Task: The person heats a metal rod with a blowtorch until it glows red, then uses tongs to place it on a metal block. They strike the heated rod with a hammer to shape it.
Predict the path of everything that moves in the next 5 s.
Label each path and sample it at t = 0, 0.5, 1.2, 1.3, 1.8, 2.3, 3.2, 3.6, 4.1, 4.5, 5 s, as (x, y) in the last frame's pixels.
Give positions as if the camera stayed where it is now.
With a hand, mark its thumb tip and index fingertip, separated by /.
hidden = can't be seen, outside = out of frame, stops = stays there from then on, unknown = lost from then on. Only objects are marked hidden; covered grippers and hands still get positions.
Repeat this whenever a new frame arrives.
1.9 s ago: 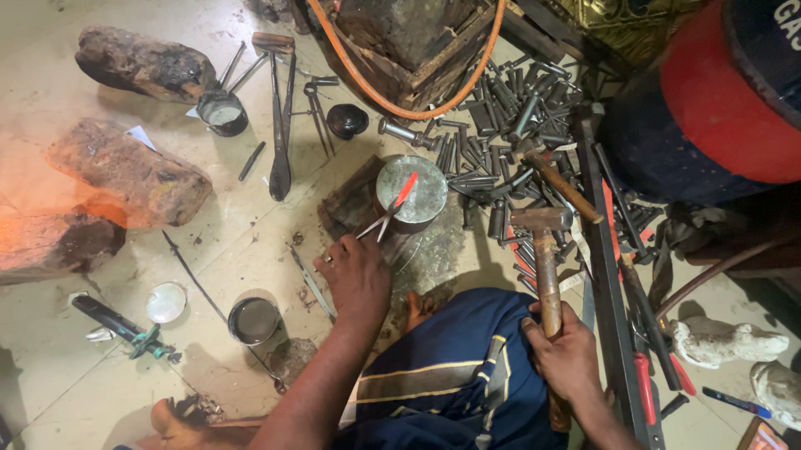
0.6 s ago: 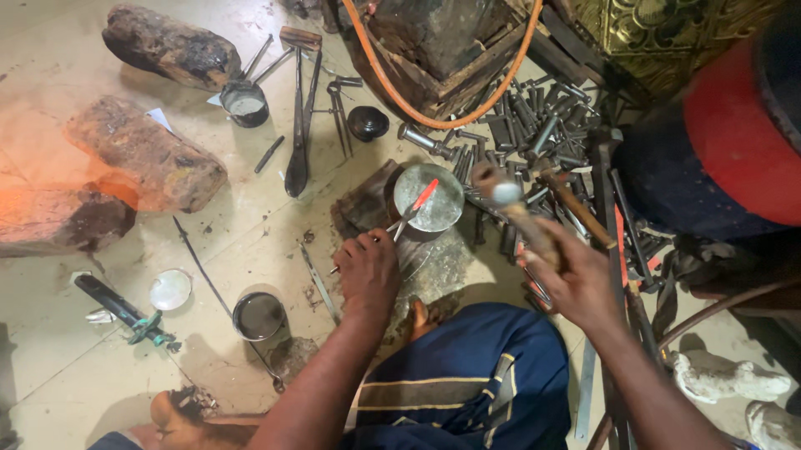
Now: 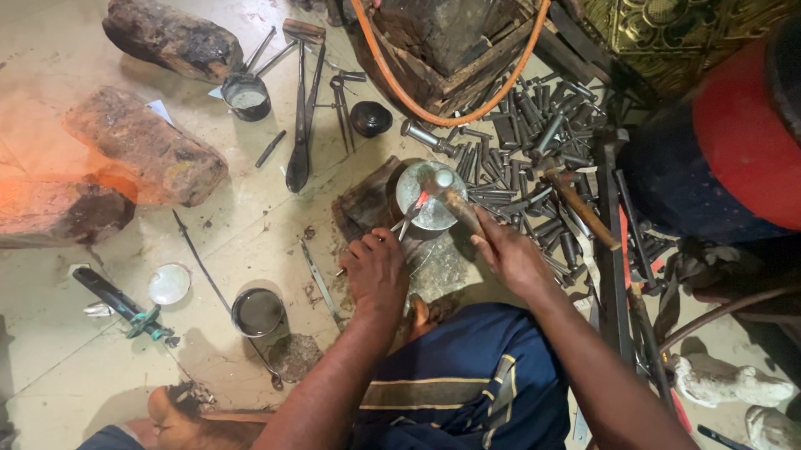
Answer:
wooden-handled hammer: (462, 209) (460, 208) (461, 210) (463, 209) (587, 181) (545, 162) (462, 195) (463, 196) (457, 195) (494, 171) (511, 163)
left hand: (386, 258)/(375, 233) (386, 256)/(377, 215) (384, 253)/(377, 229) (385, 252)/(378, 228) (388, 252)/(380, 232) (385, 252)/(376, 231) stops
right hand: (474, 240)/(480, 205) (473, 239)/(478, 202) (473, 238)/(481, 202) (472, 238)/(482, 204) (541, 183)/(550, 180) (489, 158)/(494, 168) (473, 224)/(476, 187) (474, 227)/(478, 192) (470, 225)/(471, 190) (500, 212)/(511, 174) (510, 206)/(524, 171)

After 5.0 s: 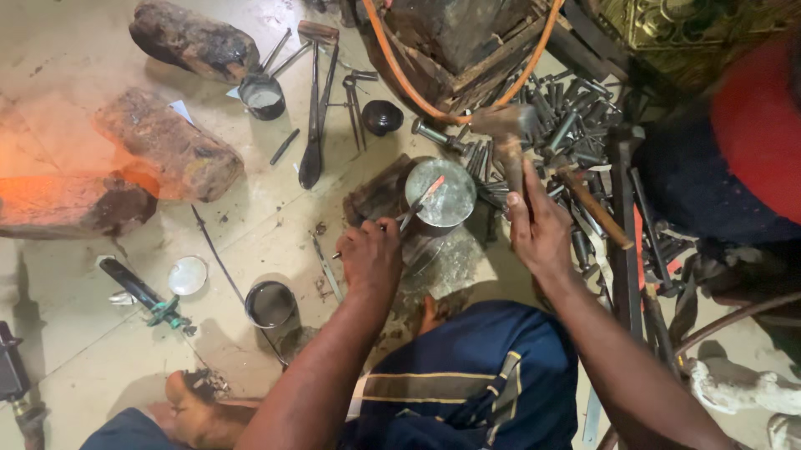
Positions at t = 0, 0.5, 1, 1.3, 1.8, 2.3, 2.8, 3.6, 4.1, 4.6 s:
wooden-handled hammer: (512, 162) (481, 187) (459, 203) (462, 207) (476, 178) (480, 182) (485, 183) (491, 201) stops
small metal tongs: (405, 219) (406, 219) (403, 216) (405, 216) (404, 216) (405, 214) (407, 223) (427, 248) stops
short metal rod: (433, 188) (434, 188) (423, 196) (424, 198) (432, 186) (435, 185) (433, 195) (445, 203) (437, 196) (439, 199)
left hand: (384, 247)/(377, 225) (385, 248)/(377, 224) (389, 254)/(378, 224) (384, 242)/(378, 222) (395, 262)/(377, 221) (382, 242)/(379, 219) (388, 251)/(379, 225) (425, 265)/(426, 267) (423, 254)/(434, 270) (431, 250)/(432, 267)
right hand: (511, 205)/(525, 170) (486, 222)/(492, 185) (471, 231)/(469, 193) (481, 230)/(475, 197) (484, 214)/(489, 176) (490, 215)/(497, 178) (489, 219)/(493, 182) (500, 230)/(507, 196) stops

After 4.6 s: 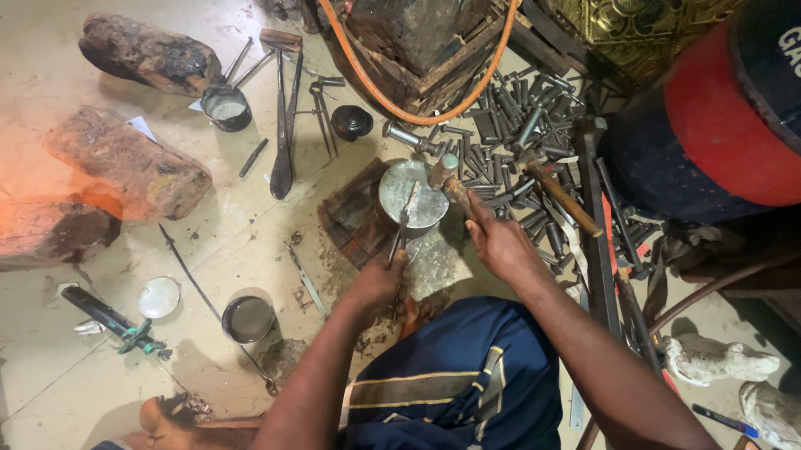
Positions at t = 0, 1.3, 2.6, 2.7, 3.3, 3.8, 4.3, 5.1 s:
wooden-handled hammer: (459, 196) (442, 204) (441, 201) (441, 201) (442, 200) (463, 175) (469, 163) (436, 204)
small metal tongs: (398, 241) (376, 237) (355, 215) (355, 215) (358, 218) (371, 222) stops
left hand: (406, 248)/(409, 265) (380, 264)/(375, 234) (340, 238)/(341, 199) (338, 237)/(339, 198) (337, 238)/(337, 205) (347, 245)/(344, 244) stops
right hand: (469, 224)/(475, 189) (455, 234)/(455, 196) (454, 230)/(454, 193) (455, 231)/(453, 193) (455, 230)/(455, 193) (472, 207)/(480, 166) (476, 199)/(485, 158) (449, 223)/(449, 181)

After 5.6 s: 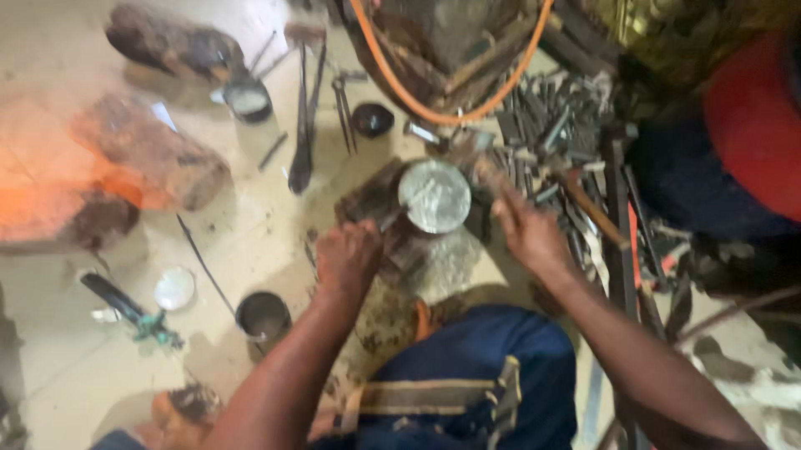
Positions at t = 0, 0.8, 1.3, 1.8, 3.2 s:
wooden-handled hammer: (493, 179) (458, 203) (470, 196) (458, 200) (478, 175)
left hand: (372, 236)/(361, 237) (370, 232)/(364, 227) (372, 227)/(365, 225) (372, 234)/(366, 228) (375, 225)/(375, 227)
right hand: (494, 210)/(499, 171) (477, 240)/(471, 192) (478, 220)/(477, 189) (471, 221)/(469, 181) (486, 213)/(489, 174)

